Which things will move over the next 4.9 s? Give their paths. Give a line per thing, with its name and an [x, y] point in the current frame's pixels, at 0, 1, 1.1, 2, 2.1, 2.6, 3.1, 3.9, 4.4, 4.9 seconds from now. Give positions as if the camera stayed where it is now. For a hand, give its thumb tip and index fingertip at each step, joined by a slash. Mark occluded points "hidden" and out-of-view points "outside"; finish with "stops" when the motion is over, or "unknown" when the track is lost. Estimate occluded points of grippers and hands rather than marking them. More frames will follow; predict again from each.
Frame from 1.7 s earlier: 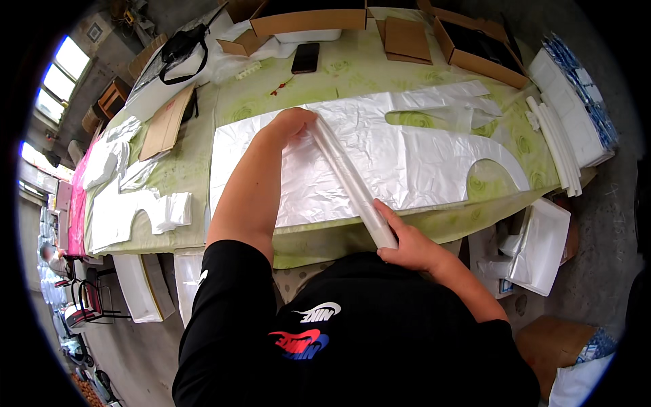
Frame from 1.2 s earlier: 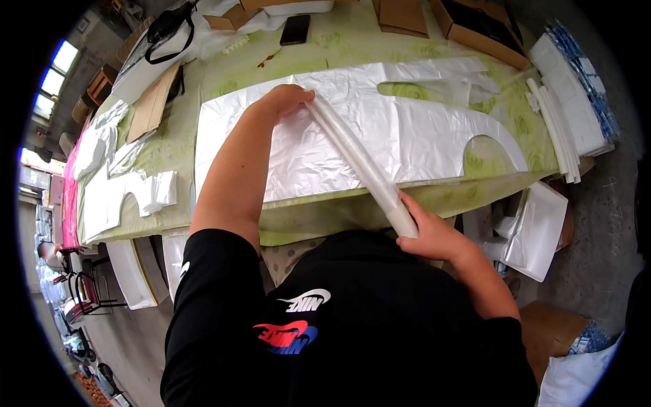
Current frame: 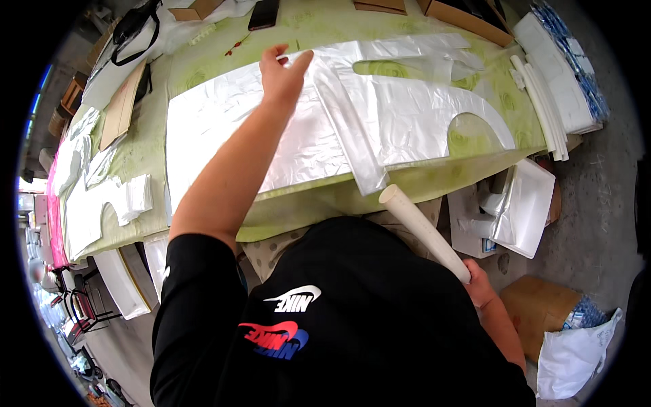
white rolling tube: [427, 234] [389, 93] [367, 119] [405, 91] stops
white plastic apron: [348, 127] [342, 139] [342, 142] [347, 147] [350, 146] [355, 148] [352, 127] [353, 136] [353, 163] [353, 136]
left hand: [312, 53]/[285, 48] [325, 182]/[353, 156] [324, 188]/[354, 163] [331, 186]/[344, 151] [332, 185]/[345, 151] [337, 182]/[348, 147] [339, 159]/[330, 126] [354, 186]/[355, 137] [330, 168]/[345, 145] [342, 147]/[340, 113]
right hand: [456, 286]/[456, 270] [436, 145]/[446, 125] [427, 157]/[434, 133] [366, 174]/[358, 165] [368, 173]/[359, 164] [374, 172]/[369, 168] [363, 145]/[370, 143] [365, 161]/[369, 148] [375, 168]/[369, 157] [364, 149]/[375, 151]

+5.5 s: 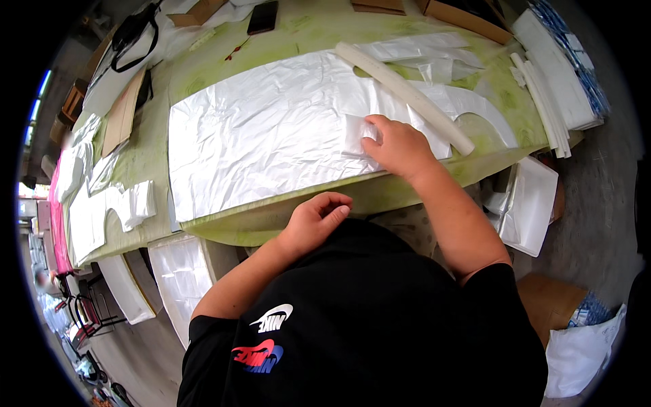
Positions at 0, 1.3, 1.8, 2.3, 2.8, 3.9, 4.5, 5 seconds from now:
white rolling tube: [409, 95] [409, 95] [404, 89] [357, 135] [351, 142] [342, 141] stops
white plastic apron: [359, 136] [139, 201] hidden hidden hidden hidden hidden hidden
white plastic apron: [325, 117] [325, 117] [325, 117] [325, 117] [325, 117] [323, 131] [330, 123] [337, 121]
left hand: [349, 210]/[350, 192] [137, 197]/[121, 188] [186, 185]/[183, 174] [360, 169]/[368, 143] [362, 169]/[366, 143] [419, 141]/[411, 133] [421, 125]/[408, 119] [344, 71]/[343, 68]
right hand: [367, 144]/[371, 124] [348, 192]/[346, 186] [446, 144]/[448, 114] [369, 208]/[381, 168] [450, 114]/[457, 101] [424, 211]/[425, 202] [437, 107]/[445, 78] [453, 107]/[469, 92]

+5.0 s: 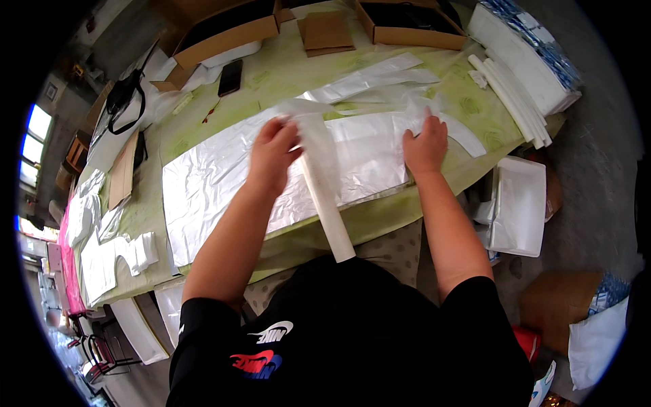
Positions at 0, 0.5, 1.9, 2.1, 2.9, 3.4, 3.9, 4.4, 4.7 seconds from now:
white rolling tube: [319, 185] [319, 185] [327, 172] [323, 174] [286, 191] [279, 193] [282, 196] [280, 191] [269, 193]
white plastic apron: [311, 165] [296, 172] [298, 165] [294, 166] [277, 174] [277, 171] [274, 171] [267, 172] [258, 171]
left hand: [292, 123]/[293, 119] [265, 187]/[258, 158] [305, 188]/[295, 152] [305, 191]/[294, 153] [298, 201]/[292, 179] [278, 207]/[276, 184] [278, 210]/[276, 187] [245, 207]/[233, 197] [244, 194]/[258, 188]
right hand: [413, 129]/[425, 110] [427, 129]/[429, 122] [348, 260]/[331, 230] [342, 259]/[327, 232] [325, 197]/[317, 176] [335, 101]/[352, 86] [358, 133]/[362, 103] [267, 224]/[251, 202] [251, 240]/[244, 232]

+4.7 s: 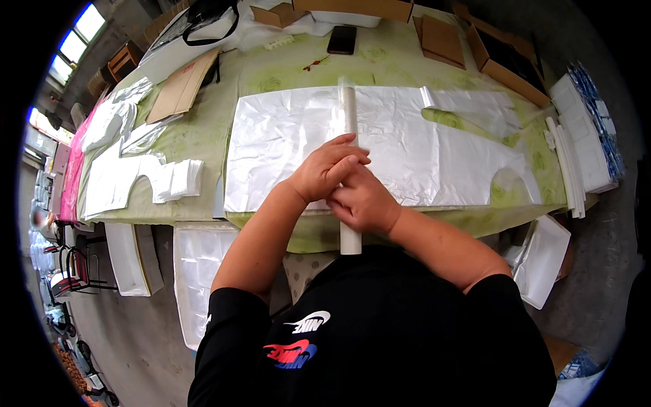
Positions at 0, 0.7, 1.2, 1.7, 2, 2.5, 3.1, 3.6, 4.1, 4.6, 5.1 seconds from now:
white rolling tube: [349, 167] [313, 165] [255, 160] [228, 146] [329, 160] [375, 168] [389, 178] [394, 183] [440, 244] [463, 243] [413, 145]
white plastic apron: [338, 140] [310, 148] [256, 149] [230, 135] [321, 144] [367, 155] [382, 166] [385, 172] stops
left hand: [350, 159]/[361, 158] [313, 170]/[314, 165] [256, 168]/[247, 137] [235, 147]/[214, 122] [322, 140]/[293, 118] [371, 142]/[346, 113] [355, 104]/[341, 90] [352, 106]/[346, 108] [353, 117]/[345, 111] [374, 135]/[371, 106] [368, 222]/[395, 191]
right hand: [334, 208]/[330, 197] [314, 220]/[306, 217] [357, 237]/[353, 233] [365, 238]/[360, 230] [355, 231]/[354, 184] [385, 229]/[393, 179] [407, 243]/[408, 200] [418, 249]/[423, 200] [469, 320]/[473, 289] [480, 305]/[486, 281] [453, 180]/[458, 160]

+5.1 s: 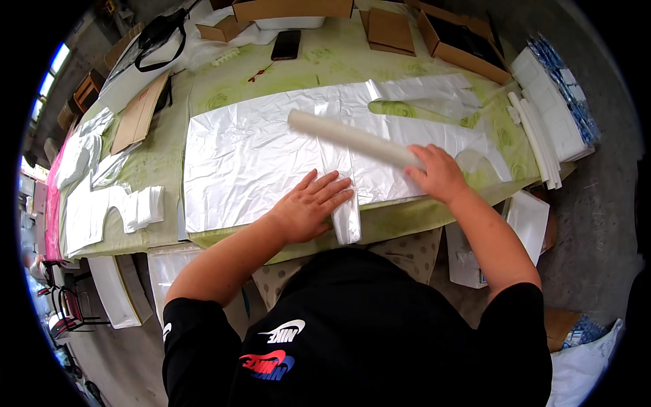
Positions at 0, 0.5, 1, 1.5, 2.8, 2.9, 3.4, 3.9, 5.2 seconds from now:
white rolling tube: [361, 141] [377, 121] [377, 121] [377, 121] [377, 121] [377, 121] [377, 121] [377, 121] [369, 119]
white plastic apron: [340, 171] [343, 184] [346, 165] [338, 157] [343, 174] [338, 177] [339, 176] [329, 233] [141, 213]
left hand: [327, 225]/[349, 190] [333, 221]/[349, 184] [335, 195]/[330, 159] [348, 189]/[338, 150] [337, 191]/[336, 154] [341, 196]/[342, 161] [331, 234]/[332, 225] [313, 221]/[320, 220] [115, 193]/[109, 189]
right hand: [410, 170]/[412, 149] [379, 216]/[361, 190] [357, 173]/[358, 175] [342, 158]/[351, 156] [353, 182]/[364, 184] [354, 184]/[360, 178] [350, 187]/[344, 161] [332, 219]/[326, 203] [420, 167]/[419, 148]

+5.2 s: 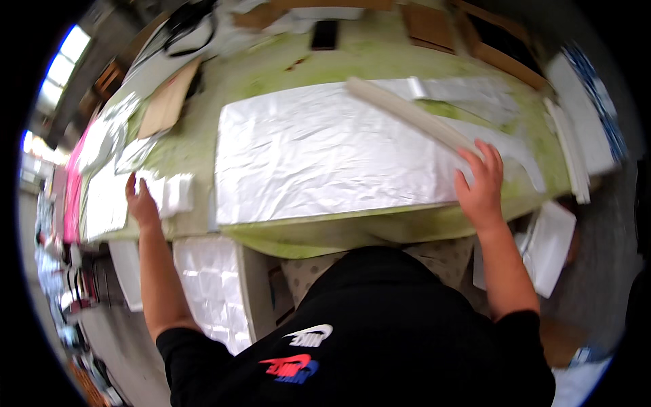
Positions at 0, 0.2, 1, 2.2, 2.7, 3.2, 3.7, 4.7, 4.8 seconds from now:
white rolling tube: [419, 118] [424, 122] [423, 158] stops
white plastic apron: [374, 148] [374, 148] [409, 157] [371, 147] [373, 148] [380, 144] [379, 149] [364, 148] [365, 149]
left hand: [142, 174]/[136, 169] [192, 156]/[189, 143] [465, 196]/[470, 180] [274, 137]/[268, 124] [375, 169]/[378, 143] [373, 167]/[374, 146] [316, 137]/[317, 117] [295, 146]/[291, 134] [294, 139]/[290, 128]
right hand: [465, 172]/[466, 153] [470, 177]/[471, 150] [492, 190]/[510, 175] [437, 203]/[446, 184] [442, 164]/[445, 159] [568, 186]/[572, 183] [459, 216]/[463, 206] [440, 215]/[444, 205] [442, 215]/[445, 204]

